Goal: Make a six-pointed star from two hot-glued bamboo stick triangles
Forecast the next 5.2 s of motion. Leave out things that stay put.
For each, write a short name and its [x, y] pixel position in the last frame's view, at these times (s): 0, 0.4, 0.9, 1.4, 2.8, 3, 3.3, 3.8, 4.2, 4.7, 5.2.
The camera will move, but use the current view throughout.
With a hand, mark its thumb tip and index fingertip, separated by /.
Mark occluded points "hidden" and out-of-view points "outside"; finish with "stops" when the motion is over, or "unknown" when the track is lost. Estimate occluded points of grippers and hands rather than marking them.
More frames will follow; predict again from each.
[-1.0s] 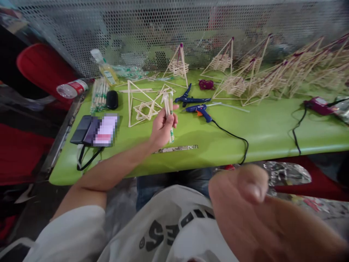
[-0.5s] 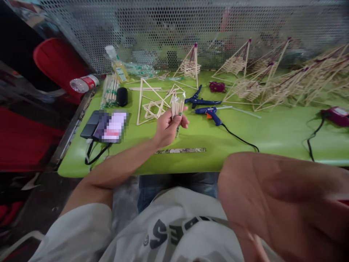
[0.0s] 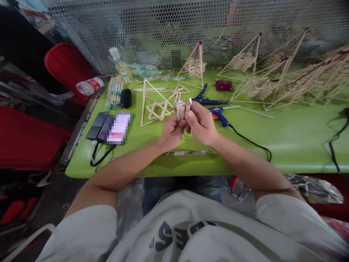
bundle of bamboo sticks: [181, 113] [187, 111] [191, 108] [206, 114] [235, 103] [235, 98] [232, 91] [225, 109] [214, 117] [193, 108] [185, 107]
clear and green plastic wrappers: [181, 122] [184, 129] [189, 131] [193, 134] [145, 52] [147, 66] stops
left hand: [188, 120]/[190, 123] [190, 123]/[191, 126] [193, 127]/[187, 133] [202, 130]/[195, 139] [149, 47]/[143, 57] [149, 55]/[143, 55] [152, 63]/[150, 58] [194, 89]/[195, 85] [205, 130]/[201, 136] [190, 123]/[191, 127] [185, 119]/[188, 120]
right hand: [187, 112]/[177, 107] [181, 114]/[179, 123] [184, 118]/[181, 124] [213, 93]/[201, 109] [263, 70]/[243, 87] [247, 77]/[230, 94] [243, 79]/[227, 96] [239, 82]/[222, 99] [212, 98]/[205, 110] [219, 103]/[222, 109] [218, 120]/[222, 119]

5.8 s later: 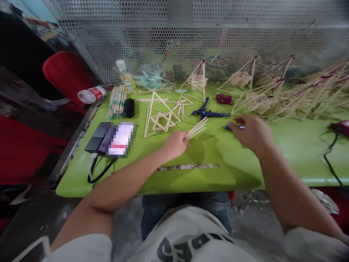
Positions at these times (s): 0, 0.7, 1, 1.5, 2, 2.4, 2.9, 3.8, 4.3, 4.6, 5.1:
bundle of bamboo sticks: [195, 130] [192, 142] [197, 144] stops
blue hot glue gun: [236, 127] [243, 130] stops
dark blue pipe cutter: [204, 112] [203, 112] [204, 111] [205, 110] [205, 110] [205, 110] [205, 110] [205, 113] [218, 109] [219, 108] [208, 108]
bamboo stick: hidden [195, 125] [195, 126] [190, 112] [177, 111] [177, 115] [179, 115] [188, 115] [186, 113] [188, 113] [184, 112]
left hand: [189, 140]/[188, 146] [183, 135]/[182, 144] [185, 136]/[180, 145] [183, 124]/[185, 132] [179, 123]/[183, 122] [183, 126]/[183, 123] [185, 126]/[186, 125] [188, 132]/[191, 132] [187, 130]/[190, 132] [187, 131]/[190, 133] [186, 129]/[189, 129]
right hand: [228, 123]/[231, 122] [207, 117]/[207, 112] [206, 116]/[206, 113] [201, 118]/[195, 115] [192, 126]/[188, 126] [194, 128]/[192, 123] [191, 130]/[195, 130] [206, 119]/[202, 109] [209, 111]/[206, 110] [206, 111]/[208, 114] [202, 124]/[201, 116]

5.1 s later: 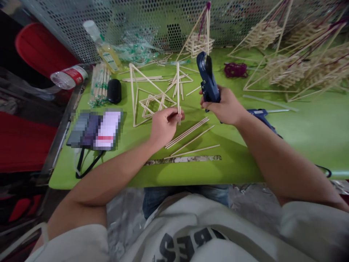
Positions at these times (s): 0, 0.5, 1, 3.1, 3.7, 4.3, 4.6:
dark blue pipe cutter: [209, 84] [196, 102] [195, 103] [187, 114] [183, 112] [192, 106] [213, 89]
bamboo stick: [178, 92] [181, 82] [185, 82] hidden [173, 82] [155, 75] [160, 81]
left hand: [181, 115]/[185, 115] [176, 113]/[182, 114] [174, 111]/[180, 116] unknown
right hand: [201, 107]/[201, 96] [209, 110]/[199, 96] [207, 106]/[200, 99] [185, 108]/[199, 118] [178, 107]/[198, 116] [188, 106]/[208, 108] [193, 108]/[203, 107]

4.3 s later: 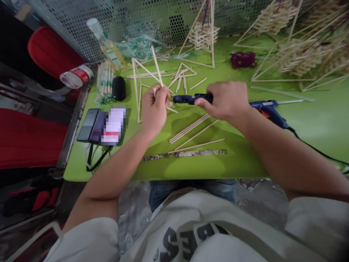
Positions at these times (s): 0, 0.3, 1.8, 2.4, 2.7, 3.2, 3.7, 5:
dark blue pipe cutter: [195, 99] [217, 79] [189, 103] [225, 65] [225, 75] [234, 71] [233, 72] [243, 78]
six-pointed bamboo star: [152, 99] [152, 99] [152, 99] [152, 99] [152, 99] [162, 100] [165, 104] [205, 91]
bamboo stick: [157, 68] [162, 74] [145, 72] [189, 89] [192, 94] [203, 92] [202, 95] [202, 101]
left hand: [167, 81]/[166, 101] [164, 80]/[164, 101] [152, 79]/[166, 100] [191, 104]/[190, 118] [198, 111]/[191, 126] [160, 104]/[163, 102] [164, 113]/[159, 117] [192, 110]/[185, 113]
right hand: [192, 100]/[213, 101] [196, 102]/[207, 99] [178, 130]/[184, 123] [198, 86]/[205, 87] [190, 98]/[199, 94] [198, 90]/[207, 87] [199, 95]/[207, 90] [201, 96]/[210, 92]

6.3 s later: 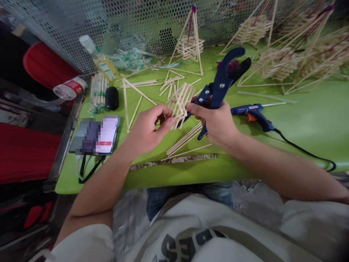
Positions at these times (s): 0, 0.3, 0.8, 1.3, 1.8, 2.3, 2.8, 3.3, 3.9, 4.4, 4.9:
dark blue pipe cutter: [219, 89] [223, 82] [222, 82] [201, 92] [200, 95] [234, 63] [248, 55] [223, 69] [198, 90] [188, 110] [186, 112]
six-pointed bamboo star: [180, 104] [153, 122] [148, 114] [144, 112] stops
bamboo stick: [187, 109] [192, 101] [192, 101] [183, 115] [175, 112] hidden hidden hidden hidden hidden hidden
bamboo stick: hidden hidden hidden hidden hidden [196, 131] [184, 98] [173, 92] [170, 92] [177, 93] [178, 92]
left hand: [173, 118]/[169, 121] [151, 133]/[145, 136] [148, 122]/[144, 126] [175, 115]/[169, 110] [173, 121]/[177, 123] [184, 141]/[180, 141] [178, 119]/[176, 128] [175, 113]/[173, 119] [176, 112]/[178, 121] [176, 114]/[183, 121] [176, 115]/[180, 124]
right hand: [185, 106]/[193, 102] [190, 99]/[197, 96] [189, 99]/[198, 96] [180, 116]/[186, 110] [181, 115]/[186, 108] [204, 85]/[212, 80] [213, 77]/[217, 73] [199, 88]/[207, 84] [202, 104]/[194, 92] [200, 117]/[190, 107] [193, 119]/[192, 112]

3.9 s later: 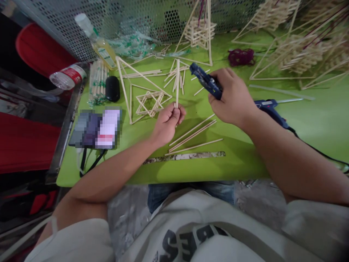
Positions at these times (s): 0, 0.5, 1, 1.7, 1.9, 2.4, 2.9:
dark blue pipe cutter: [208, 82] [195, 104] [193, 106] [189, 102] [188, 100] [189, 95] [200, 87]
bamboo stick: [178, 83] [186, 84] [187, 83] [182, 78] [181, 79] [175, 96] [176, 108]
left hand: [184, 106]/[184, 116] [184, 108]/[189, 116] [184, 108]/[186, 119] [181, 103]/[183, 114] [179, 102]/[181, 111] [179, 99]/[182, 103] [177, 110]/[174, 120]
right hand: [211, 97]/[204, 84] [207, 112]/[198, 101] [200, 114]/[200, 106] [195, 109]/[200, 110] [188, 108]/[200, 110] [182, 106]/[200, 107] [196, 97]/[208, 99]

